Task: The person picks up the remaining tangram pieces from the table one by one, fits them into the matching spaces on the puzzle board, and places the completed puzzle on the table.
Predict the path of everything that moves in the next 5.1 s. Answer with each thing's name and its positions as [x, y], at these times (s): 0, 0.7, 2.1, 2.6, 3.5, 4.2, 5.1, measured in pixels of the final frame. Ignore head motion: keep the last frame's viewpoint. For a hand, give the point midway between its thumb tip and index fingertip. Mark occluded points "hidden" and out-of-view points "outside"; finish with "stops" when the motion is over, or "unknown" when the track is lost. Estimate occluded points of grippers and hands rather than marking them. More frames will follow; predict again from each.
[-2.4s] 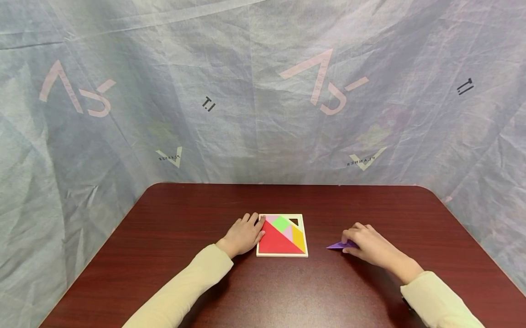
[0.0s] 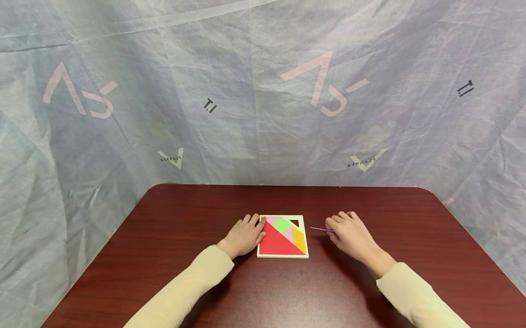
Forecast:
purple triangular tangram piece: [325, 230] [310, 225] [291, 216] stops
right hand: [334, 232] [317, 227] [298, 218] [296, 218] [296, 218] [295, 220] [296, 225]

